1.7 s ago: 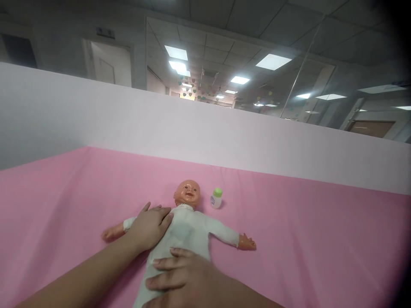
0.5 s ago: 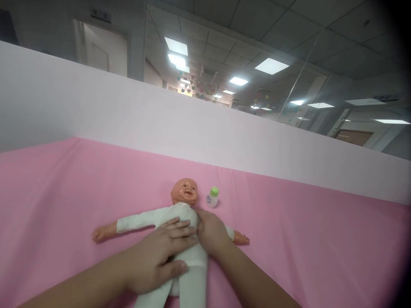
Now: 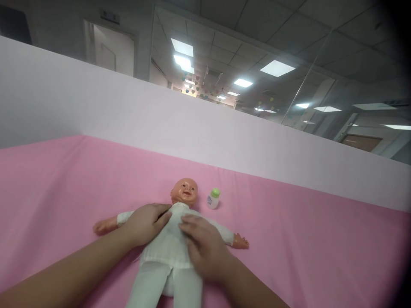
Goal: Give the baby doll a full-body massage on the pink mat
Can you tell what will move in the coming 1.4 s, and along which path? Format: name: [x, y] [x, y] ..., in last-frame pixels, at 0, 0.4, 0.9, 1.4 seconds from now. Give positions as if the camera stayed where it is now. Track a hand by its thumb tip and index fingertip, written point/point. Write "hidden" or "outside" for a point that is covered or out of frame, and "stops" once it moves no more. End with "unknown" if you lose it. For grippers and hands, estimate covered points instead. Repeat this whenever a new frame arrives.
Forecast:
left hand: [173, 212]/[178, 210] [173, 213]/[176, 213] [179, 263]/[194, 257] [184, 248]/[195, 224]
right hand: [190, 245]/[179, 227] [171, 278]/[166, 235] [200, 218]/[193, 214] [201, 222]/[193, 216]

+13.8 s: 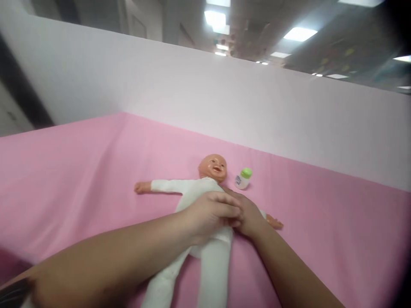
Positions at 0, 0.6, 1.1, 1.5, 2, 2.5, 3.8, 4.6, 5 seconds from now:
baby doll in white outfit: [202, 218] [207, 211] [206, 212] [207, 212] [206, 211] [206, 213] [201, 207] [202, 208] [201, 211]
left hand: [254, 211]/[248, 211] [244, 207]/[238, 204] [245, 213]/[237, 211] [245, 210]/[237, 210] [243, 207]/[242, 207] [244, 216]/[244, 215] [196, 178]/[195, 184] [211, 241]/[231, 221] [201, 192]/[201, 178]
right hand: [226, 203]/[222, 196] [227, 206]/[222, 200] [228, 206]/[225, 201] [226, 205]/[225, 201] [227, 206]/[225, 201] [226, 205]/[224, 197] [193, 270]/[180, 230] [228, 191]/[225, 195] [222, 200]/[215, 188]

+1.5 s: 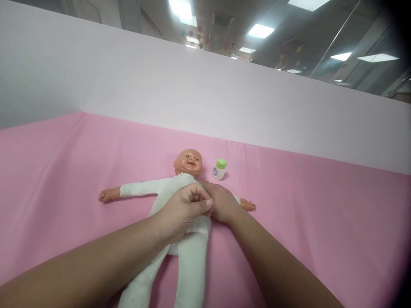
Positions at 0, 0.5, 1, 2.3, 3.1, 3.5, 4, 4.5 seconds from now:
left hand: [215, 202]/[208, 203] [212, 200]/[212, 200] [214, 208]/[214, 208] [169, 179]/[169, 185] [184, 240]/[202, 215] [175, 193]/[176, 177] [172, 185]/[176, 179] [174, 249]/[187, 238]
right hand: [202, 200]/[201, 196] [204, 201]/[201, 196] [202, 200]/[201, 193] [166, 274]/[150, 236] [203, 187]/[202, 191] [196, 196]/[190, 186] [174, 235]/[167, 201] [204, 185]/[201, 186]

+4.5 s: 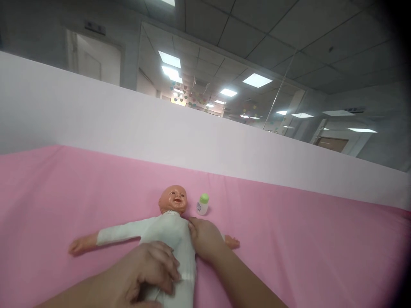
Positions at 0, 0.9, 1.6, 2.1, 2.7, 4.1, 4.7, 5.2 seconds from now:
left hand: [161, 305]/[175, 289] [158, 222]/[164, 225] [164, 253]/[175, 245] [168, 251]/[177, 227] [159, 223]/[162, 225] [117, 227]/[124, 214] [131, 209]/[127, 196] [128, 201]/[128, 202]
right hand: [191, 224]/[188, 225] outside [191, 225]/[186, 226] [190, 225]/[186, 229] outside [218, 244]/[219, 228] [219, 214]/[223, 219] [220, 207]/[217, 209]

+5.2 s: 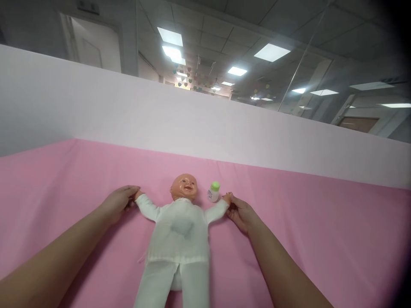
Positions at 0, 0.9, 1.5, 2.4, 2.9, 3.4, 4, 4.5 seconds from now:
right hand: [231, 194]/[227, 195] [232, 197]/[231, 205] [231, 202]/[229, 201] [229, 203]/[228, 202] [229, 201]/[228, 199] [229, 199]/[230, 203] [232, 201]/[230, 198] [223, 199]/[228, 205]

